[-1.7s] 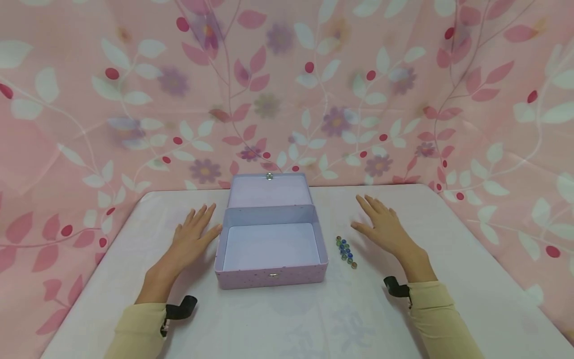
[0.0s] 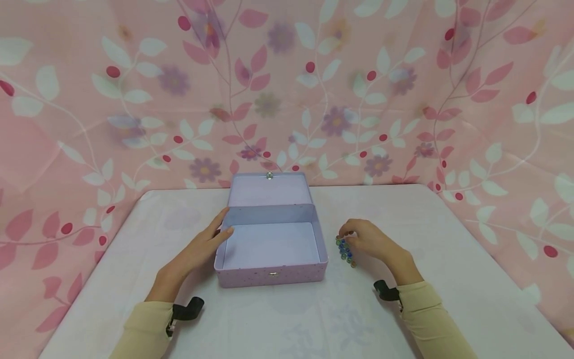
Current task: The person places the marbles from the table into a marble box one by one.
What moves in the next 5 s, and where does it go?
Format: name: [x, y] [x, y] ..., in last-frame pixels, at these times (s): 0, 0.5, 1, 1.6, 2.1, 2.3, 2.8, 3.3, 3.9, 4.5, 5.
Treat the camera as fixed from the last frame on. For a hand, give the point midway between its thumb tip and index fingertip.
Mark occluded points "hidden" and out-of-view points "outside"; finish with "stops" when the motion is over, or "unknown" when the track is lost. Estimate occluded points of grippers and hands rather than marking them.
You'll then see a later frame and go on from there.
blue glass marble: [343, 241] [343, 240] [344, 240] [345, 239] [346, 234] [345, 230] [339, 226] [329, 222] [311, 229] [297, 240] [293, 248]
right hand: [343, 239] [343, 241] [345, 240] [345, 241] [346, 235] [344, 232] [335, 229] [326, 225] [310, 230] [297, 242] [294, 249]

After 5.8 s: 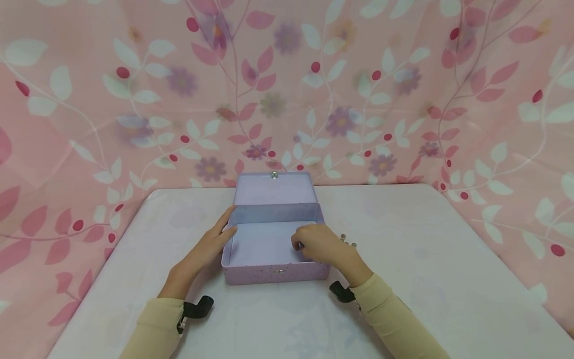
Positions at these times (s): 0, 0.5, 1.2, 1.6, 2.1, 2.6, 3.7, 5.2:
blue glass marble: [298, 246] [299, 249] [258, 230] stops
amber glass marble: [343, 236] [343, 236] [343, 236] [343, 236] [343, 236] [343, 236] [341, 235] [328, 221]
right hand: [299, 252] [300, 252] [300, 240] [313, 229] [334, 228] [344, 232] [341, 237] [323, 224]

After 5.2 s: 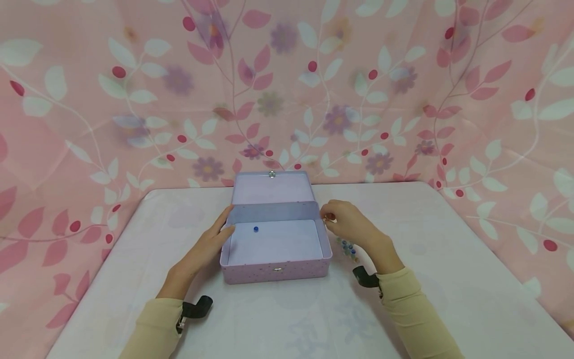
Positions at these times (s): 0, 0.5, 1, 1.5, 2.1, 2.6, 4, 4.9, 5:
amber glass marble: [326, 219] [313, 223] [303, 234] [301, 238] [300, 241] [301, 242] [259, 236] stops
right hand: [321, 222] [308, 229] [299, 239] [298, 243] [300, 247] [299, 246] [322, 224] [337, 237] [337, 238]

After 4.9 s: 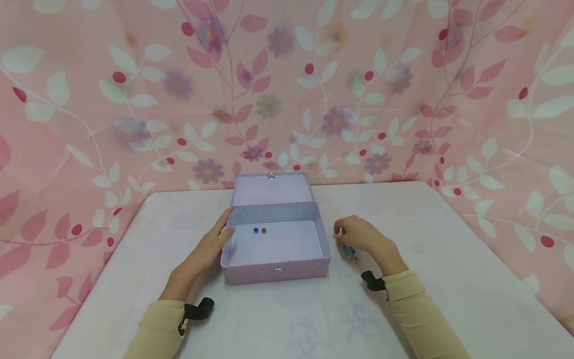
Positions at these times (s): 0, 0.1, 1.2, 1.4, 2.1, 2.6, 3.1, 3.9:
green glass marble: [338, 238] [338, 238] [337, 232] [335, 229] [328, 220] [322, 215] [307, 218] [294, 229]
right hand: [337, 237] [336, 238] [334, 235] [332, 232] [325, 223] [317, 217] [303, 221] [290, 233]

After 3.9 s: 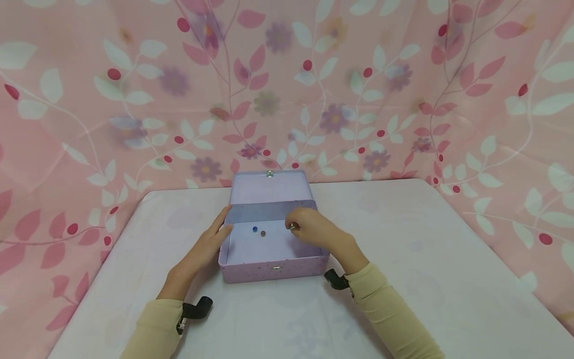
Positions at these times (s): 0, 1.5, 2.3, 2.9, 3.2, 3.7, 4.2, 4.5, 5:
green glass marble: [292, 227] [289, 241] [291, 248] stops
right hand: [289, 231] [286, 247] [288, 236] [300, 228] [310, 220] [333, 222] [346, 232] [346, 235] [344, 239]

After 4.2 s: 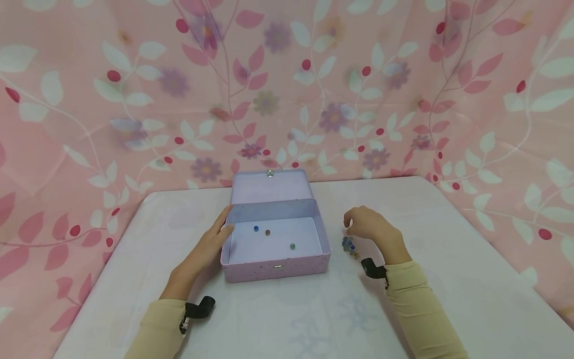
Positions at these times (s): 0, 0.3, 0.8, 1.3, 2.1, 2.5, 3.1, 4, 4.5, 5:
dark green glass marble: [345, 238] [345, 238] [345, 234] [345, 232] [342, 219] [337, 218] [327, 218] [313, 221] [305, 230] [301, 234]
right hand: [347, 230] [346, 233] [345, 237] [346, 235] [341, 222] [335, 219] [323, 220] [308, 226] [300, 234] [299, 239]

